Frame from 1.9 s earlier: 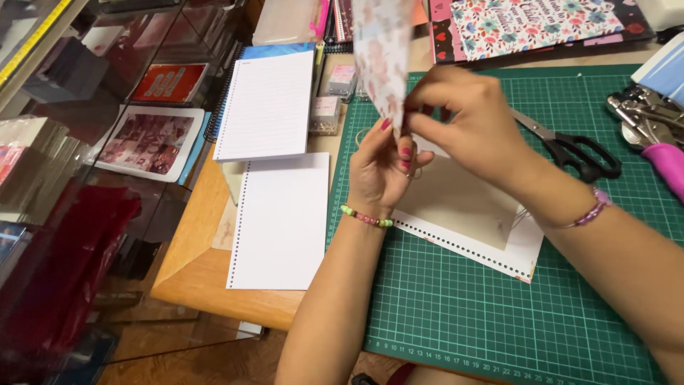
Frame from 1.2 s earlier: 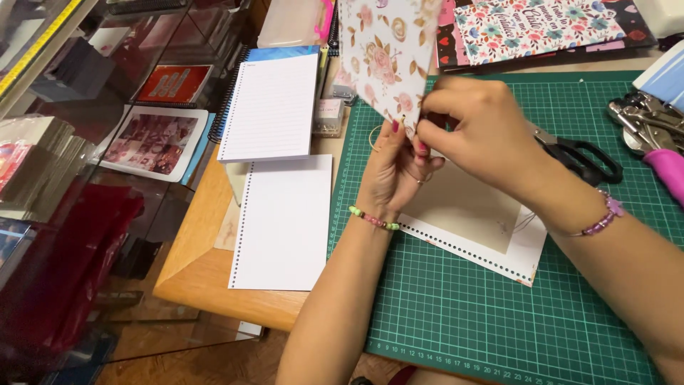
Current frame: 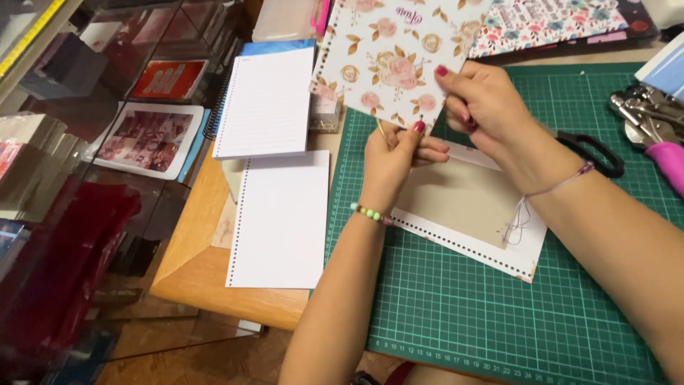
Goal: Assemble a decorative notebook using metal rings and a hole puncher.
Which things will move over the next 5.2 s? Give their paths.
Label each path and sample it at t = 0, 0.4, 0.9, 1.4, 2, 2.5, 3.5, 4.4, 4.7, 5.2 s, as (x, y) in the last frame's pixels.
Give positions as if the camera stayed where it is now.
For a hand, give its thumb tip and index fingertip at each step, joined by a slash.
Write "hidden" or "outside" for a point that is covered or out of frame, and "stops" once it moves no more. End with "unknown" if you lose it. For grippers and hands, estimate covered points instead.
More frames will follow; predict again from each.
rose-patterned notebook cover: (404, 30) (416, 28) (388, 24) (389, 24) (393, 32) (393, 33) (389, 28) (388, 33) (394, 32) (394, 33)
gold elastic cord: (381, 128) (385, 125) (375, 125) (372, 126) (377, 126) (373, 126) (385, 130) (390, 131) (397, 132) (400, 131)
small metal eyelet: hidden hidden (456, 118) hidden hidden (450, 109) (416, 109) hidden hidden hidden
left hand: (421, 122)/(421, 137) (423, 119)/(416, 135) (410, 118)/(407, 131) (402, 120)/(405, 122) (404, 122)/(408, 124) (404, 120)/(402, 129) (412, 119)/(415, 123) (412, 118)/(415, 135) (418, 119)/(422, 136) (419, 121)/(419, 139)
right hand: (437, 73)/(460, 94) (444, 68)/(467, 86) (453, 84)/(446, 77) (459, 115)/(455, 114) (449, 125)/(448, 122) (453, 109)/(451, 109) (417, 106)/(417, 102) (418, 105)/(456, 64) (423, 105)/(425, 82) (427, 103)/(431, 83)

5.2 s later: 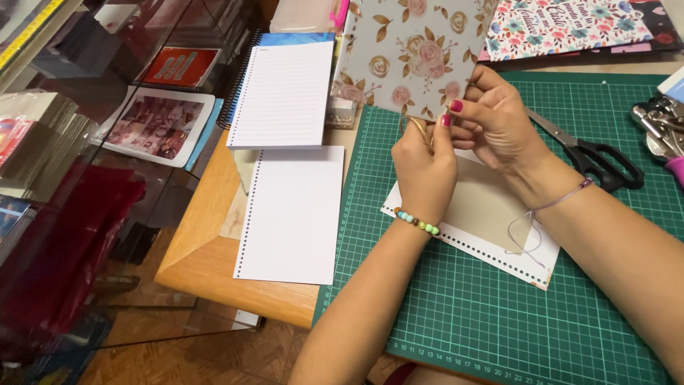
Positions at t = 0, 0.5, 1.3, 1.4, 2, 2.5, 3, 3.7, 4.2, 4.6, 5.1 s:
rose-patterned notebook cover: (422, 30) (437, 35) (413, 32) (416, 33) (430, 29) (442, 31) (426, 23) (432, 24) (419, 26) (428, 28) (441, 22)
gold elastic cord: (420, 130) (426, 124) (415, 125) (415, 126) (403, 124) (397, 124) (410, 136) (420, 138) (419, 137) (425, 141) (449, 125)
left hand: (440, 121)/(439, 139) (442, 122)/(439, 131) (436, 119)/(434, 131) (439, 118)/(440, 131) (439, 116)/(442, 123) (435, 108)/(430, 121) (415, 106)/(409, 122) (424, 107)/(424, 117) (423, 108)/(419, 118) (427, 111)/(422, 124) (422, 100)/(436, 143)
right hand: (452, 103)/(455, 83) (449, 101)/(449, 77) (442, 103)/(455, 91) (444, 103)/(457, 90) (450, 94)/(452, 69) (450, 94)/(453, 77) (440, 108)/(436, 98) (446, 102)/(450, 100) (450, 97)/(451, 65) (450, 99)/(453, 98) (468, 86)/(477, 92)

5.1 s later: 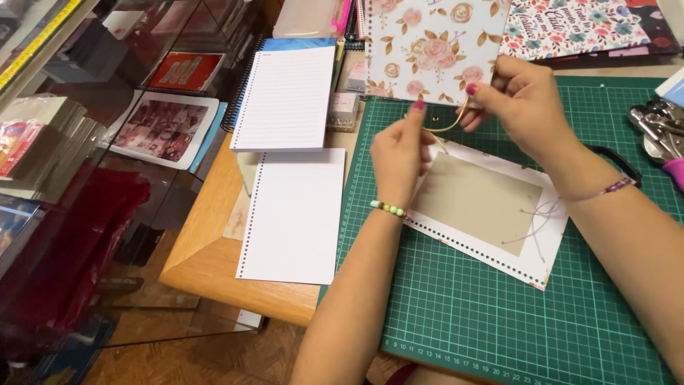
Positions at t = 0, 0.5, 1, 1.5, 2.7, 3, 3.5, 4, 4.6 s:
rose-patterned notebook cover: (438, 27) (447, 34) (411, 39) (405, 35) (558, 47) (562, 46) (600, 77) (502, 63) (470, 70)
pink-handled eyelet punch pliers: (664, 139) (664, 139) (664, 139) (664, 139) (664, 139) (664, 139) (664, 139) outside outside
gold elastic cord: (447, 127) (468, 166) (433, 162) hidden hidden hidden (498, 220) (501, 219) (505, 213)
small metal eyelet: hidden (475, 120) hidden hidden (498, 150) (500, 150) (507, 151) (514, 152) (506, 146)
left hand: (421, 103)/(434, 145) (461, 124)/(458, 127) (420, 117)/(431, 105) (438, 127)/(440, 137) (501, 157)/(507, 154) (506, 173)/(506, 156) (529, 169)/(538, 168) (500, 159)/(487, 131) (488, 157)/(488, 156)
right hand: (465, 89)/(474, 95) (478, 114)/(473, 112) (610, 163)/(651, 116) (503, 124)/(487, 84) (602, 70)/(613, 54) (609, 68)/(617, 51) (609, 68)/(565, 58) (637, 170)/outside (675, 147)/outside

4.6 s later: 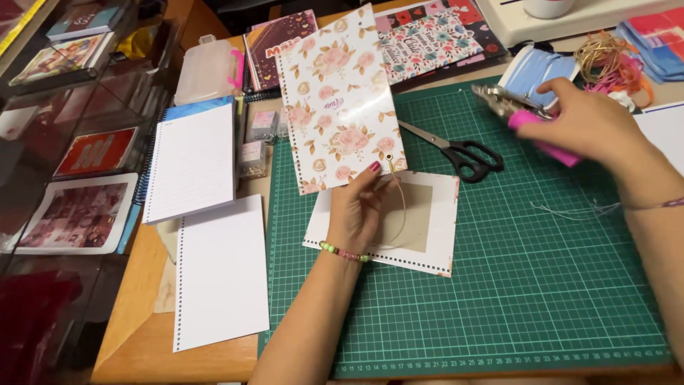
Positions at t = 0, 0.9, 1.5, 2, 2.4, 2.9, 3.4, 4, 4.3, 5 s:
rose-patterned notebook cover: (340, 103) (246, 90) (265, 104) (294, 133) (337, 253) (346, 240) (361, 168) (369, 235) (378, 253) (342, 86)
pink-handled eyelet punch pliers: (524, 115) (418, 132) (405, 136) (403, 140) (409, 143) (406, 141) (413, 140) (425, 144) (430, 145) (425, 149)
gold elastic cord: (405, 214) (379, 208) (375, 203) (373, 207) (376, 206) (379, 203) (382, 201) (325, 148) (347, 168) (388, 209)
left hand: (377, 170)/(378, 170) (329, 159)/(332, 163) (338, 160)/(322, 141) (342, 163)/(331, 143) (326, 191)/(343, 175) (337, 185)/(352, 171) (363, 166)/(362, 161) (354, 184)/(365, 168) (355, 191)/(368, 175) (371, 163)/(357, 143)
right hand: (513, 129)/(541, 92) (439, 161)/(419, 103) (443, 152)/(432, 96) (449, 150)/(433, 98) (450, 139)/(434, 98) (416, 139)/(441, 96) (457, 133)/(444, 98) (452, 126)/(459, 108) (465, 118)/(467, 109) (454, 141)/(451, 135)

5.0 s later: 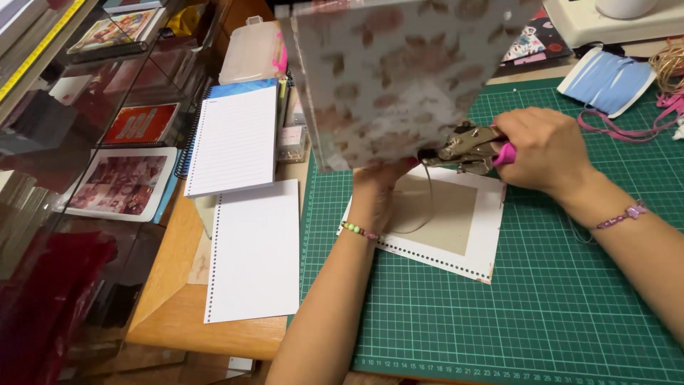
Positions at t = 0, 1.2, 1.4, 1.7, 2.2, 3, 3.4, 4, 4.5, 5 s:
rose-patterned notebook cover: (395, 77) (365, 28) (365, 27) (369, 27) (378, 19) (376, 4) (382, 22) (388, 39) (397, 35) outside
pink-handled eyelet punch pliers: (479, 150) (428, 130) (426, 130) (430, 134) (431, 136) (434, 134) (454, 133) (461, 140) (464, 139) (467, 116)
gold elastic cord: (430, 209) (397, 140) (395, 140) (397, 142) (399, 143) (403, 143) (412, 181) (415, 192) (416, 194) (425, 132)
left hand: (417, 159)/(403, 137) (493, 142)/(450, 125) (487, 136)/(447, 125) (490, 140)/(447, 128) (491, 145)/(449, 131) (496, 144)/(455, 126) (388, 113)/(381, 106) (387, 123)/(368, 145) (391, 120)/(378, 134) (408, 120)/(430, 101)
right hand: (507, 143)/(504, 137) (443, 154)/(444, 138) (442, 154)/(441, 140) (443, 157)/(446, 145) (443, 160)/(448, 148) (453, 157)/(454, 142) (474, 160)/(470, 140) (486, 164)/(478, 139) (494, 154)/(492, 148) (477, 148)/(481, 134)

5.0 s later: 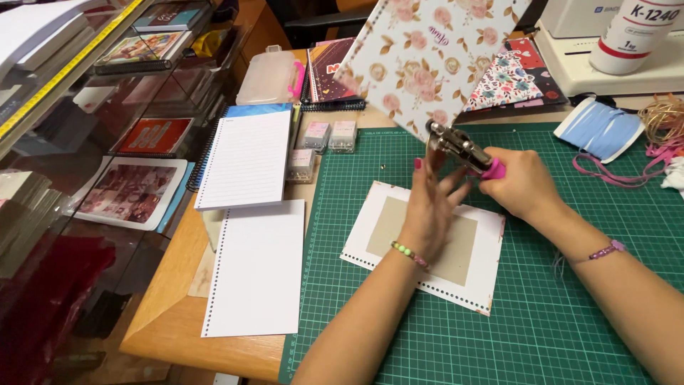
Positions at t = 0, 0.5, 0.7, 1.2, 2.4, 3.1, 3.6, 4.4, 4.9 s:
rose-patterned notebook cover: (436, 45) (422, 46) (428, 48) (414, 68) (392, 73) (399, 78) (408, 79) (414, 80) (425, 79)
pink-handled eyelet punch pliers: (470, 154) (461, 152) (466, 153) (466, 161) (465, 179) (518, 156) stops
gold elastic cord: (430, 166) (430, 171) (438, 178) (448, 171) (408, 192) (412, 207) (430, 207) (457, 132) (495, 71)
small metal eyelet: hidden hidden hidden hidden (406, 156) (414, 160) (430, 162) stops
left hand: (416, 155)/(437, 138) (453, 162)/(449, 156) (453, 161)/(454, 161) (451, 159)/(450, 160) (387, 147)/(386, 133) (401, 153)/(397, 145) (416, 155)/(408, 164) (417, 157)/(416, 163) (422, 158)/(421, 165)
right hand: (478, 184)/(483, 172) (468, 195)/(476, 189) (468, 202)/(474, 196) (468, 209)/(457, 197) (486, 203)/(480, 155) (509, 178)/(535, 142) (438, 192)/(431, 190) (475, 102)/(468, 98) (510, 16)/(501, 44)

